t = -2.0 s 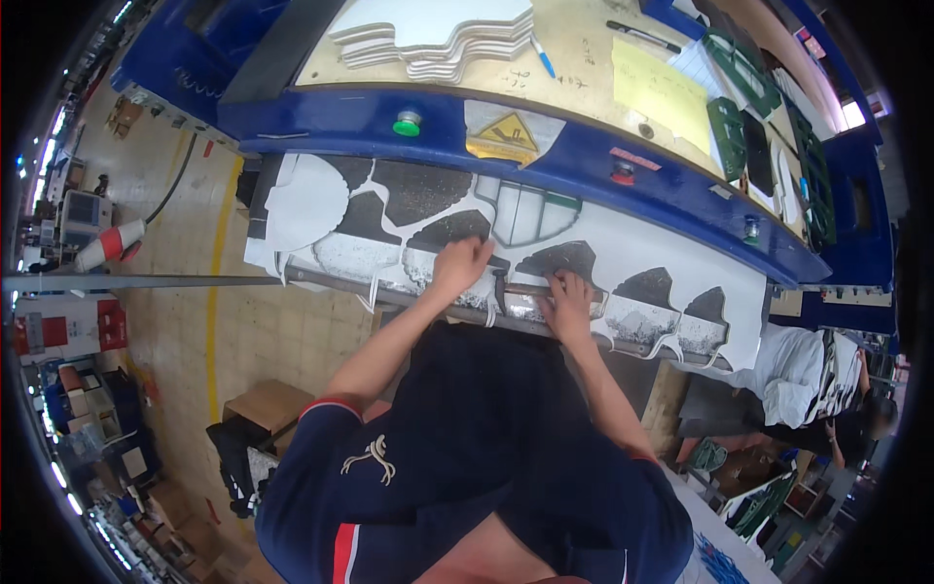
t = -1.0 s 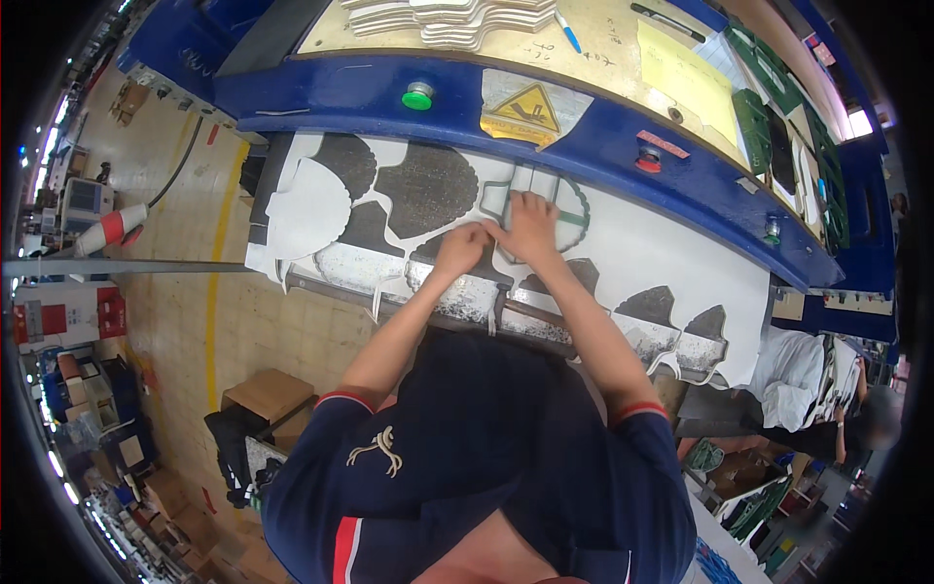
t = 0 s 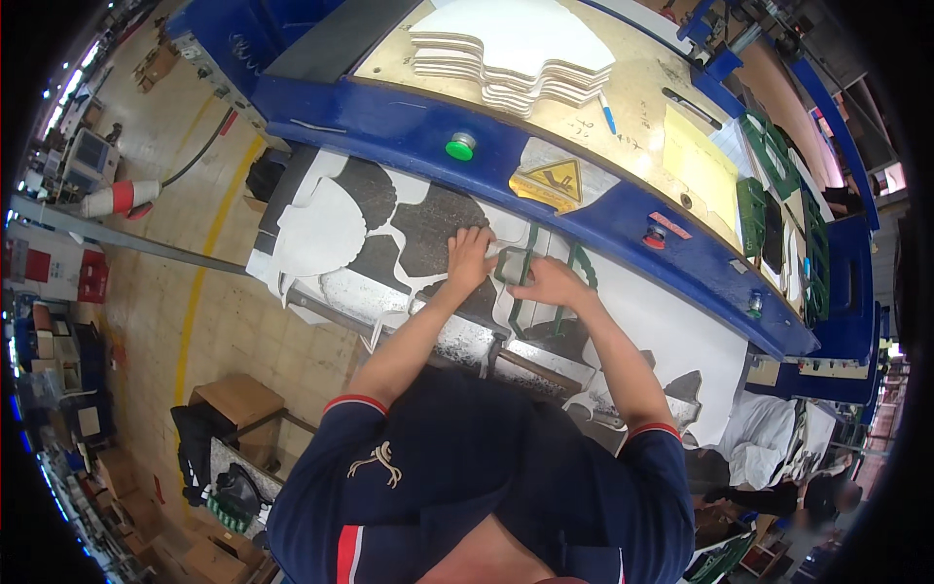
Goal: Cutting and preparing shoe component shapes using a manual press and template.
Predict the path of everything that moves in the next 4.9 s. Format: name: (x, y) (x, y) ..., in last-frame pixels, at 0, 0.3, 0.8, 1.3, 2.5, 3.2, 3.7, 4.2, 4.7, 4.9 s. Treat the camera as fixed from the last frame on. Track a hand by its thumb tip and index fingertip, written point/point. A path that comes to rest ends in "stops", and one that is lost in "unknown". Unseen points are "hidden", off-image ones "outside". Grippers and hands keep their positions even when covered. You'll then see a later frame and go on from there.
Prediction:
green fan-shaped cutting die: (549, 277) (544, 317) (622, 340) stops
white fan-shaped cut piece: hidden (541, 277) (541, 277) (527, 274) (534, 314) (472, 271) (488, 257) (486, 252) (497, 259) (502, 255)
green-handled scissors: (798, 277) (798, 277) (798, 277) (798, 277) (798, 277) (798, 277) (798, 277) (797, 263) (808, 292) (819, 310)
left hand: (499, 257)/(496, 241) (508, 255)/(495, 238) (508, 262)/(493, 243) (513, 251)/(523, 244) (520, 303)/(518, 289) (465, 273)/(457, 280) (479, 284)/(469, 267) (461, 270)/(457, 262) (481, 275)/(473, 268) (482, 264)/(478, 259)
right hand: (514, 293)/(533, 282) (519, 362)/(533, 332) (585, 349)/(607, 347) (552, 257)/(575, 236) (568, 326)/(573, 320) (530, 309)/(528, 303) (511, 302)/(525, 291) (803, 263)/(803, 258) (809, 309)/(816, 300) (818, 319)/(827, 313)

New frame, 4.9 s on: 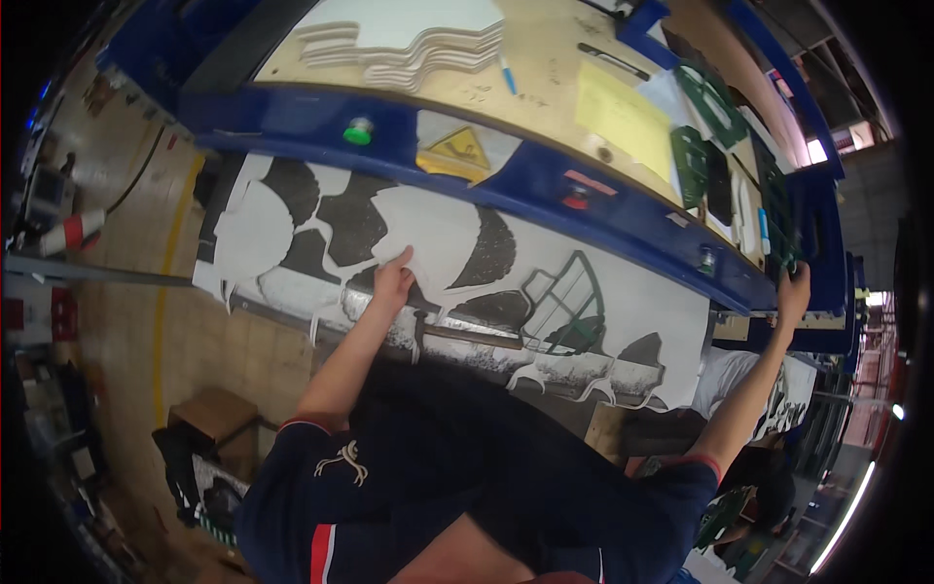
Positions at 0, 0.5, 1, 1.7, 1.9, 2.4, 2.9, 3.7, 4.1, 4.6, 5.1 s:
white fan-shaped cut piece: (429, 237) (439, 231) (458, 227) (463, 227) (470, 228) (483, 228) (469, 226) (481, 229) (473, 231) (461, 230) (457, 229)
green-handled scissors: (782, 260) (549, 325) (495, 300) (482, 303) (480, 302) (471, 299) (475, 301) (471, 297) (474, 309) (466, 308) (467, 305)
left hand: (411, 248)/(409, 244) (413, 236)/(411, 236) (444, 225)/(441, 225) (448, 221)/(447, 221) (449, 222)/(449, 223) (449, 222)/(453, 215) (440, 218)/(441, 215) (449, 220)/(454, 212) (445, 215)/(448, 210) (437, 214)/(443, 205) (432, 213)/(440, 205)
right hand: (782, 269)/(792, 263) (537, 343)/(568, 325) (485, 316)/(519, 283) (472, 320)/(511, 283) (470, 323)/(512, 292) (462, 318)/(500, 282) (468, 325)/(508, 288) (474, 320)/(501, 280) (466, 331)/(503, 317) (459, 330)/(490, 325) (460, 331)/(492, 322)

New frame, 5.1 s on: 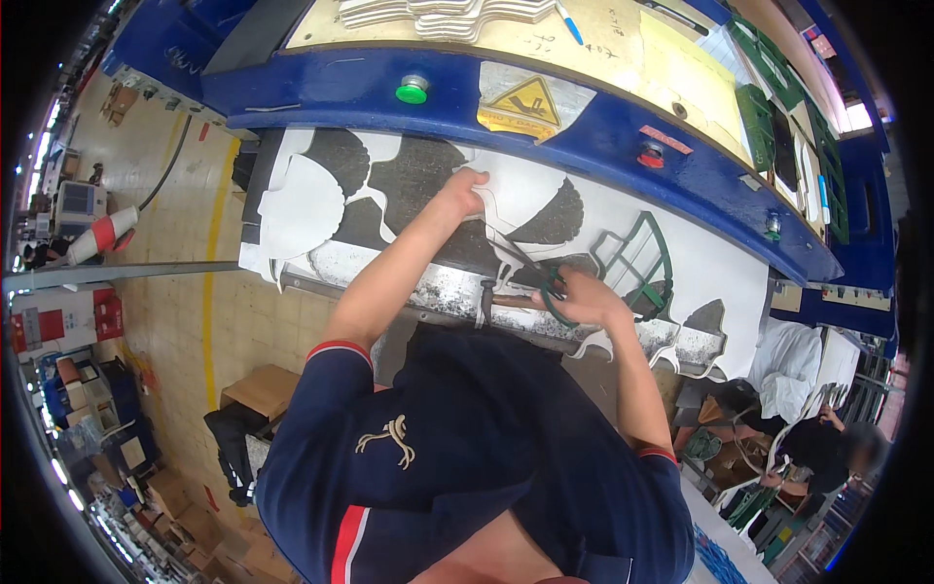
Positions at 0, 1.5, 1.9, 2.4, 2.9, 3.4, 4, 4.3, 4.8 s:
green fan-shaped cutting die: (636, 266) (636, 266) (636, 266) (636, 266) (636, 266) (637, 266) (622, 239) stops
white fan-shaped cut piece: (520, 188) (534, 183) (457, 206) (465, 213) (439, 214) (319, 209) (308, 212) stops
green-handled scissors: (534, 269) (550, 273) (748, 238) (826, 207) hidden hidden (821, 212) stops
left hand: (493, 172)/(499, 164) (507, 164)/(506, 159) (427, 220)/(414, 196) (448, 248)/(426, 219) (410, 213)/(394, 197) (285, 192)/(263, 192) (575, 246)/(574, 218) (575, 239)/(577, 206) (576, 242)/(577, 209)
right hand: (531, 298)/(561, 287) (549, 294)/(577, 301) (731, 258)/(733, 258) (824, 202)/(829, 211) (714, 241)/(714, 235) (639, 281)/(645, 270) (628, 240)/(629, 235) (647, 277)/(670, 241) (648, 275)/(665, 241)

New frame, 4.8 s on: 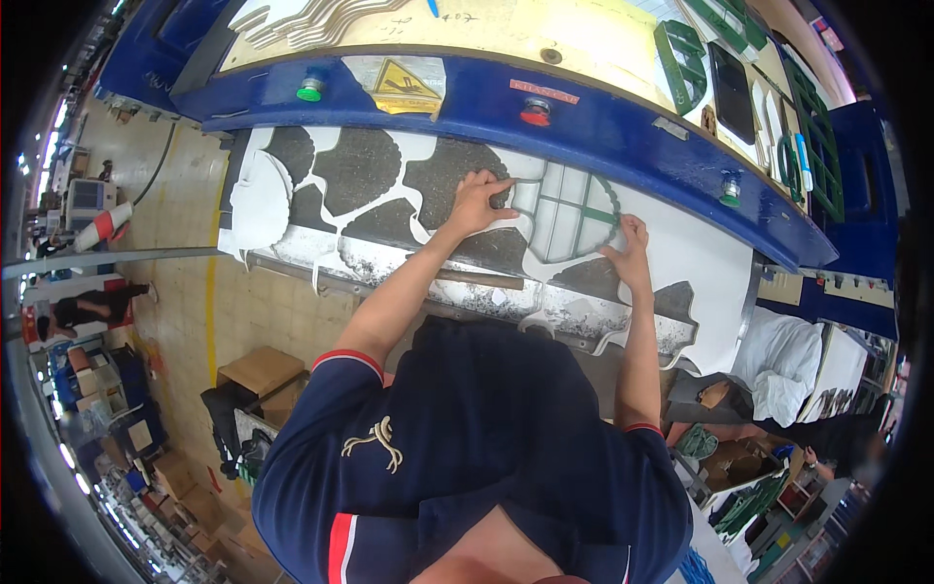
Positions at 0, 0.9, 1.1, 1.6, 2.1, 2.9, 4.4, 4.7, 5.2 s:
sliding press table with white sheet: (482, 229) (482, 229) (482, 229) (482, 229) (482, 229) (482, 229) (488, 188) (500, 180) (498, 185)
left hand: (514, 218)/(514, 183) (515, 216)/(515, 183) (514, 215)/(514, 183) (515, 216)/(516, 184) (514, 215)/(517, 183) (514, 217)/(516, 185) (500, 229)/(489, 231) (500, 217)/(487, 220) (501, 215)/(492, 218)
right hand: (601, 252)/(619, 214) (602, 252)/(619, 218) (602, 250)/(618, 217) (605, 251)/(619, 219) (604, 251)/(619, 219) (604, 255)/(617, 220) (733, 199)/(716, 208) (643, 230)/(638, 235) (583, 261)/(596, 245)

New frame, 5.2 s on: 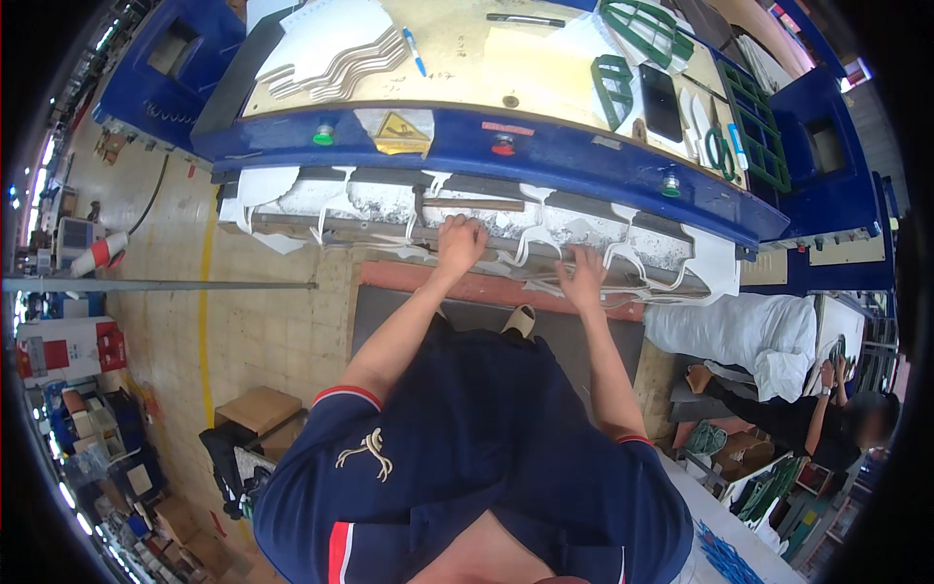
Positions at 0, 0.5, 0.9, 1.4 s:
wooden-handled hammer: (457, 203) (457, 203) (467, 237) (523, 241)
sliding press table with white sheet: (479, 207) (470, 223) (495, 242) (495, 242)
left hand: (483, 231)/(476, 234) (472, 259)/(467, 263) (470, 218)/(470, 231) (484, 214)/(478, 230)
right hand: (560, 264)/(570, 248) (537, 276)/(546, 264) (465, 279)/(464, 272) (514, 317)/(518, 313)

